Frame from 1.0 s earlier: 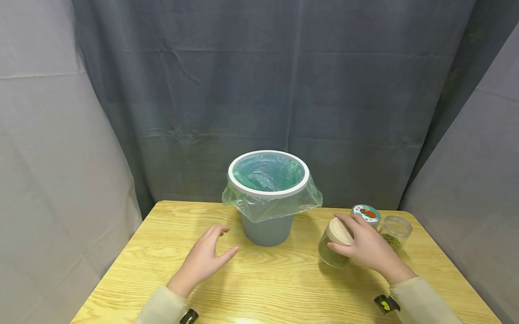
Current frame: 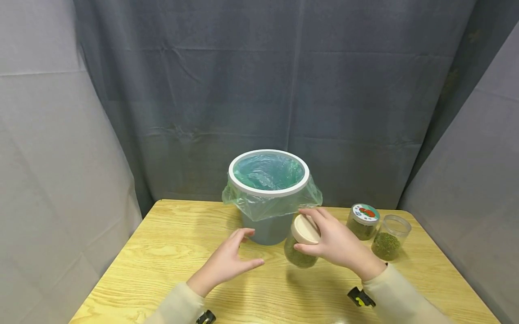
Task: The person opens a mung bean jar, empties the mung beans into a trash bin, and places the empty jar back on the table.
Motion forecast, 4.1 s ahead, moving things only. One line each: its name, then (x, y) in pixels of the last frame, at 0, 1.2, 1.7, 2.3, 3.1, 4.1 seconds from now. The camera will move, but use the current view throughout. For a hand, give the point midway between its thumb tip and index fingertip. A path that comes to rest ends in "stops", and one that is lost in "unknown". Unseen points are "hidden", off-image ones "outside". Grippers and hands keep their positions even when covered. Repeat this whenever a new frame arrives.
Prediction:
clear mung bean jar: (302, 244) (278, 265) (279, 265) (279, 260) (278, 260) (279, 264)
beige jar lid: (307, 229) (282, 249) (283, 249) (289, 249) (295, 251) (295, 254)
left hand: (267, 242) (292, 260) (291, 262) stops
right hand: (303, 225) (278, 247) (280, 247) (286, 244) (290, 245) (290, 246)

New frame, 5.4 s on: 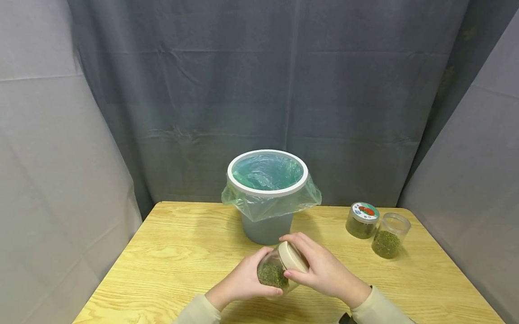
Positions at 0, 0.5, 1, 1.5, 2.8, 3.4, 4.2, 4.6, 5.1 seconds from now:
right hand: (288, 253) (288, 258) (289, 260) (293, 243) (295, 262) (298, 268) (295, 250) (294, 252) (299, 263)

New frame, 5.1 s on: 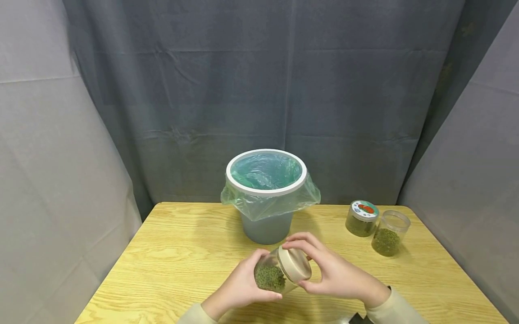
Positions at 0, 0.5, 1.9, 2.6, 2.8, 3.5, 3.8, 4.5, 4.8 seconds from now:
clear mung bean jar: (276, 271) (276, 272) (274, 272) (276, 272) (276, 273) (276, 274) (276, 271) (272, 263) (271, 260)
beige jar lid: (294, 264) (295, 264) (294, 264) (296, 265) (297, 265) (297, 267) (304, 259) (317, 246) (321, 244)
left hand: (286, 273) (286, 273) (284, 272) (285, 273) (284, 273) (285, 275) (284, 273) (279, 264) (277, 262)
right hand: (298, 262) (299, 265) (296, 256) (302, 266) (303, 266) (299, 266) (303, 257) (314, 242) (318, 239)

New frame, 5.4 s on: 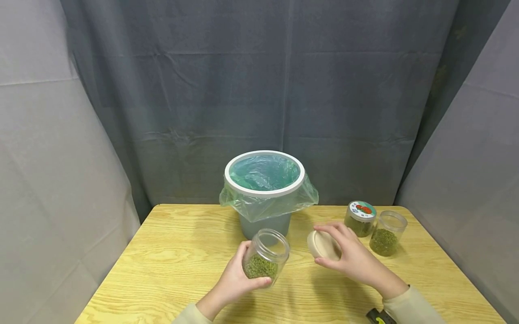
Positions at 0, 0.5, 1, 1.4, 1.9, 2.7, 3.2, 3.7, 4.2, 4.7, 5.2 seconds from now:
clear mung bean jar: (266, 257) (265, 257) (265, 257) (265, 257) (266, 257) (267, 257) (263, 254) (261, 250) (256, 246) (246, 236) (241, 224)
beige jar lid: (324, 247) (331, 255) (335, 261) (338, 266) (341, 268) stops
left hand: (273, 259) (271, 259) (272, 258) (272, 259) (274, 259) (274, 259) (271, 255) (269, 252) (263, 245) (253, 234) (248, 222)
right hand: (319, 241) (326, 249) (330, 257) (334, 262) (336, 264) (336, 267) (334, 253) (334, 238) (332, 223) (334, 212) (327, 201)

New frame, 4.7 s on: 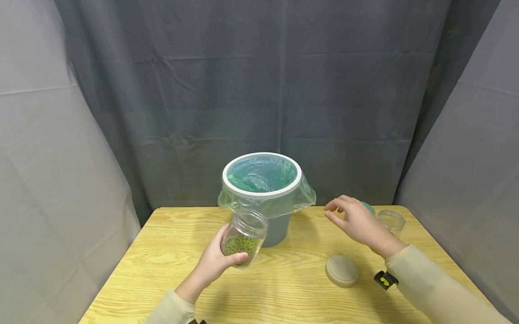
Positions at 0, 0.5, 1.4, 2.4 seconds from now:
clear mung bean jar: (244, 238) (239, 226) (233, 212) (221, 198)
left hand: (251, 235) (245, 224) (238, 212) (227, 199)
right hand: (331, 212) (324, 201) (315, 188) (308, 175)

